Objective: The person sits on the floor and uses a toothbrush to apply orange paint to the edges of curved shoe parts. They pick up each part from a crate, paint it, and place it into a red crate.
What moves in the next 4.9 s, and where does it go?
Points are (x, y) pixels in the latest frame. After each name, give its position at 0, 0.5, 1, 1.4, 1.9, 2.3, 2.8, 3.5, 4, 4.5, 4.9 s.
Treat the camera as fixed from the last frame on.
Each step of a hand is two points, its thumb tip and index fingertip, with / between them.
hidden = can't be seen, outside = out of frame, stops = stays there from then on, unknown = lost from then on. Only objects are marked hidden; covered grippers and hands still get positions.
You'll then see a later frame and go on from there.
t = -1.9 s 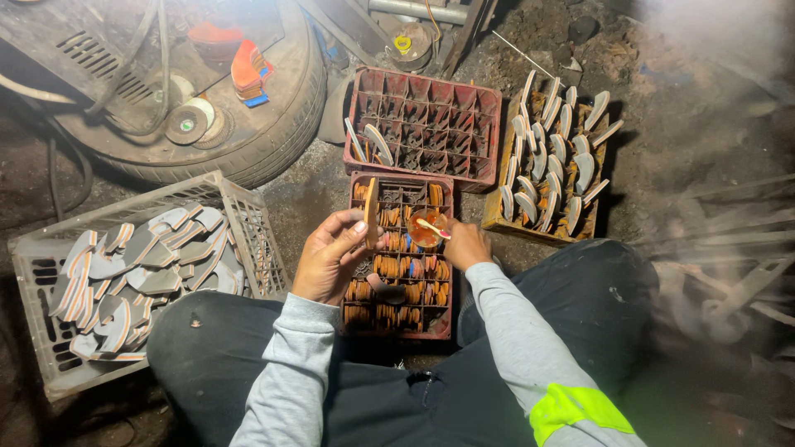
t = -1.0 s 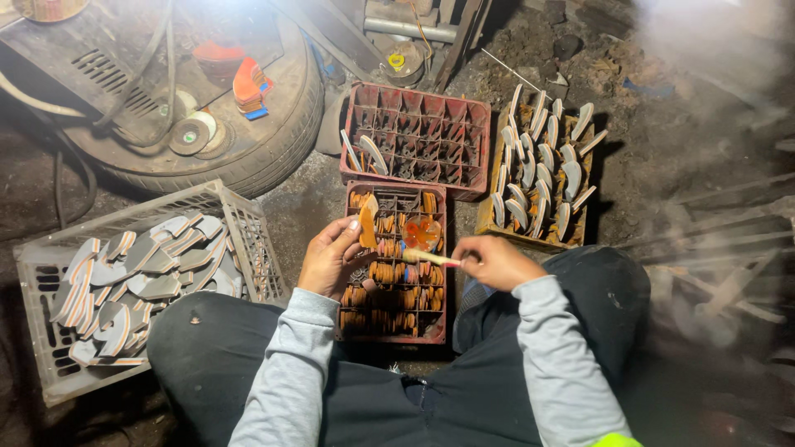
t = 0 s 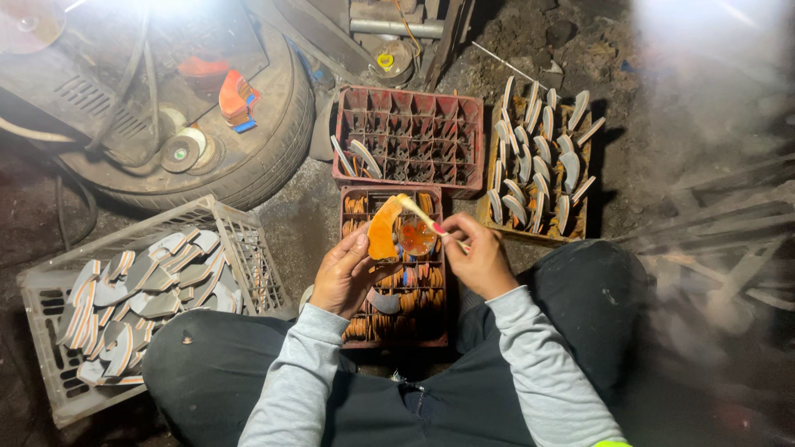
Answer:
cream and pink toothbrush: (432, 223) (435, 218) (430, 229) (423, 235) (432, 226) (441, 223) (436, 228) (437, 227) (426, 216) (448, 200) (434, 205)
curved orange shoe part: (383, 228) (385, 231) (386, 233) (381, 231) (377, 227) (378, 227) (375, 227) (383, 234) (387, 235) (407, 245) (418, 244)
left hand: (361, 236)/(378, 221) (363, 240)/(381, 221) (365, 239)/(386, 224) (358, 236)/(379, 222) (353, 235)/(374, 220) (353, 234)/(373, 221) (349, 234)/(372, 219) (359, 241)/(380, 225) (364, 239)/(381, 223) (393, 257)/(398, 237) (416, 270)/(401, 233)
right hand: (445, 236)/(441, 230) (450, 232)/(447, 224) (446, 237)/(443, 230) (441, 242)/(436, 235) (445, 235)/(440, 229) (453, 231)/(448, 225) (457, 235)/(455, 228) (452, 237)/(448, 232) (451, 233)/(446, 230) (442, 226)/(442, 217) (425, 236)/(425, 215)

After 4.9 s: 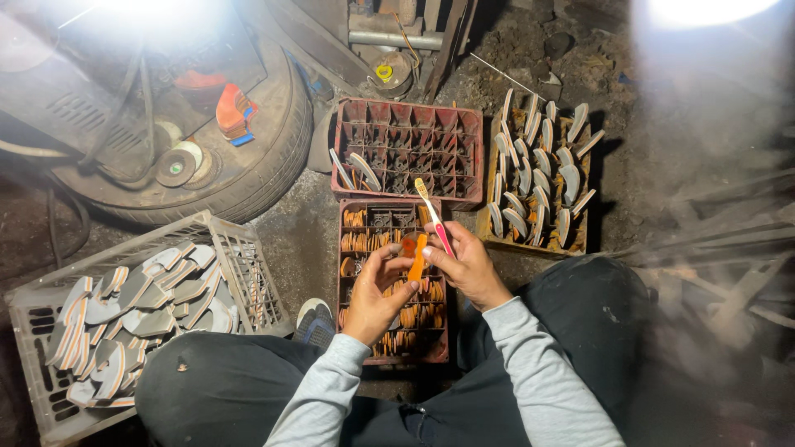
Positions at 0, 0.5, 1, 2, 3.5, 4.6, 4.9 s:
cream and pink toothbrush: (435, 219) (435, 217) (434, 217) (431, 208) (395, 138) (373, 163) (375, 163)
curved orange shoe part: (419, 258) (419, 258) (420, 258) (423, 261) (393, 166) (378, 180) hidden
left hand: (416, 285)/(401, 246) (418, 286)/(398, 246) (418, 287)/(398, 244) (393, 265)/(365, 238) (431, 343)/(419, 314) (432, 338)/(418, 323) (436, 332)/(421, 318)
right hand: (425, 251)/(426, 229) (426, 252)/(426, 227) (426, 252)/(426, 227) (432, 250)/(427, 224) (395, 168)/(394, 144) (385, 188)/(379, 164) (387, 189)/(381, 167)

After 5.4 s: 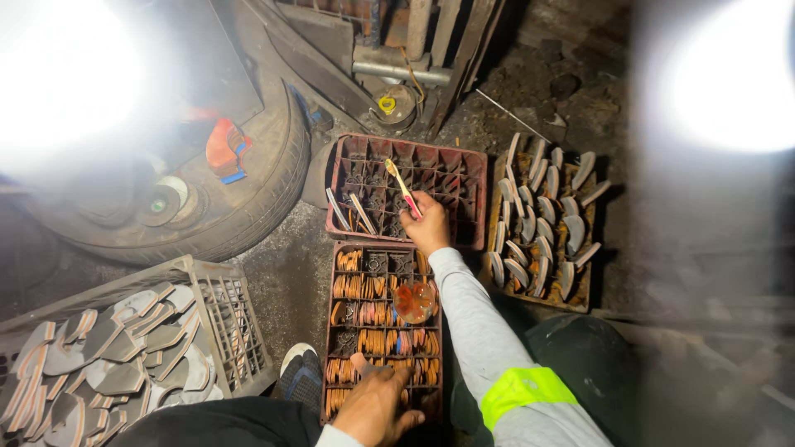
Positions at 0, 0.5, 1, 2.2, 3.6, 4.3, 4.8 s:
cream and pink toothbrush: (404, 189) (617, 334) outside (463, 313) (444, 309) (426, 323) (427, 326)
curved orange shoe part with grey patches: hidden hidden hidden hidden (315, 379) (313, 370) (326, 367)
left hand: (420, 419)/(408, 365) (455, 433)/(434, 384) outside (385, 383)/(387, 376) (286, 395)/(310, 356) (295, 391)/(308, 348) (308, 388)/(321, 348)
right hand: (401, 210)/(405, 199) (637, 352)/(637, 334) outside (463, 349)/(474, 331) (467, 342)/(467, 327) (446, 347)/(445, 326) (445, 344)/(442, 323)

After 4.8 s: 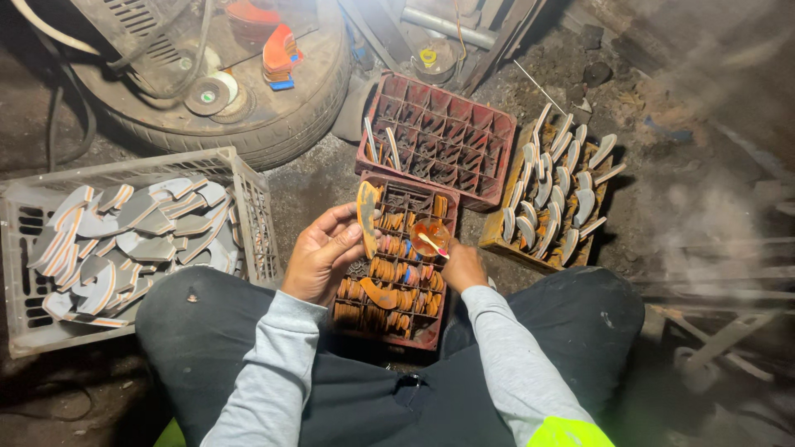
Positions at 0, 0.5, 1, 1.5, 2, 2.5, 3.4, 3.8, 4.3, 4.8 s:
cream and pink toothbrush: (436, 247) (458, 252) (444, 244) (448, 242) (459, 232) (437, 240) (455, 235) (449, 239) (435, 245) (441, 248)
curved orange shoe part with grey patches: (368, 219) (375, 226) (394, 229) (404, 234) (404, 229) (392, 222) (401, 234) (385, 213) stops
left hand: (354, 229)/(363, 206) (362, 228)/(372, 214) (378, 234)/(388, 219) (383, 240)/(397, 227) (383, 237)/(396, 222) (374, 231)/(386, 216) (379, 237)/(395, 225) (365, 224)/(377, 208) stops
right hand: (451, 264)/(450, 247) (480, 253)/(475, 255) (461, 262)/(455, 254) (462, 258)/(457, 253) (469, 252)/(466, 245) (454, 256)/(450, 251) (478, 249)/(478, 242) (467, 253)/(461, 251) (454, 259)/(445, 244) (460, 254)/(459, 253)

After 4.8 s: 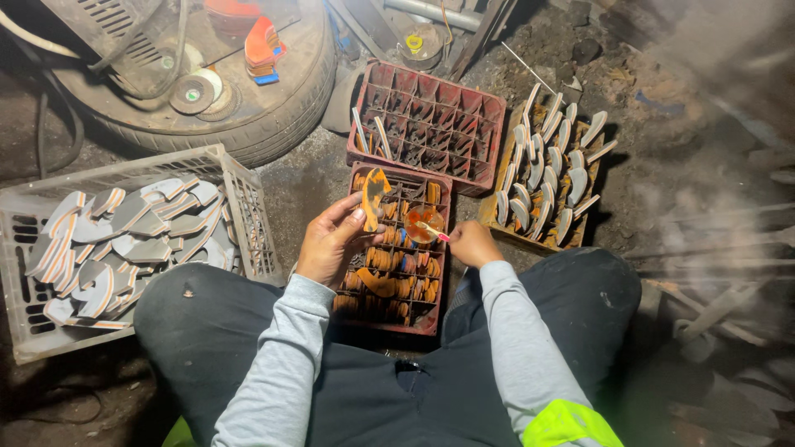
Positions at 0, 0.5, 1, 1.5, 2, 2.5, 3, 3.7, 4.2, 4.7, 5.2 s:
cream and pink toothbrush: (436, 233) (448, 215) (418, 241) (450, 213) (423, 231) (425, 231) (452, 217) (441, 225) (445, 217) (448, 210) (439, 210)
curved orange shoe part with grey patches: (373, 199) (391, 210) (394, 215) (402, 216) (396, 209) (392, 205) (389, 204) (396, 213) stops
left hand: (359, 211)/(366, 193) (368, 217)/(381, 209) (369, 222)/(387, 215) (377, 226)/(393, 217) (372, 222)/(385, 209) (367, 219)/(379, 206) (366, 220)/(378, 205) (372, 224)/(386, 211) (373, 226)/(387, 215) (372, 227)/(385, 212) (404, 242)/(396, 202)
right hand: (455, 239)/(454, 238) (467, 238)/(463, 234) (440, 248)/(437, 241) (456, 231)/(455, 227) (441, 239)/(439, 236) (441, 244)/(439, 239) (461, 232)/(459, 233) (455, 234)/(453, 230) (457, 227)/(455, 224) (461, 224)/(461, 221) (424, 237)/(419, 251)

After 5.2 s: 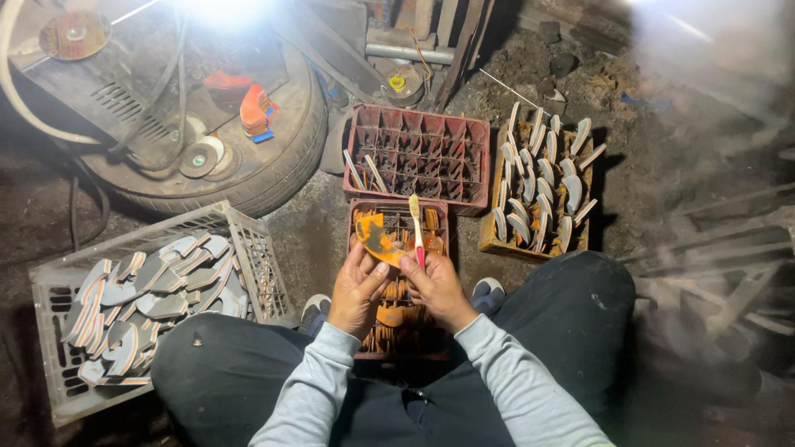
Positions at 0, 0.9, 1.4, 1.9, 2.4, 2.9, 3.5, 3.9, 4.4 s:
cream and pink toothbrush: (417, 232) (428, 248) (421, 257) (440, 241) (430, 253) (408, 277) (432, 252) (419, 263) (422, 266)
curved orange shoe part with grey patches: (376, 240) (359, 250) (372, 254) (371, 255) (383, 261) (383, 258) (387, 260) (383, 259) (377, 262)
left hand: (385, 267)/(376, 230) (353, 273)/(348, 244) (363, 278)/(357, 247) (362, 276)/(359, 248) (373, 282)/(369, 254) (375, 279)/(369, 253) (375, 283)/(371, 253) (379, 279)/(372, 253) (385, 280)/(370, 256)
right hand: (406, 260)/(404, 274) (447, 262)/(444, 253) (441, 269)/(433, 253) (466, 248)/(459, 250) (446, 264)/(445, 258) (429, 281)/(426, 272) (444, 263)/(443, 257) (437, 271)/(431, 264) (436, 273)/(434, 267)

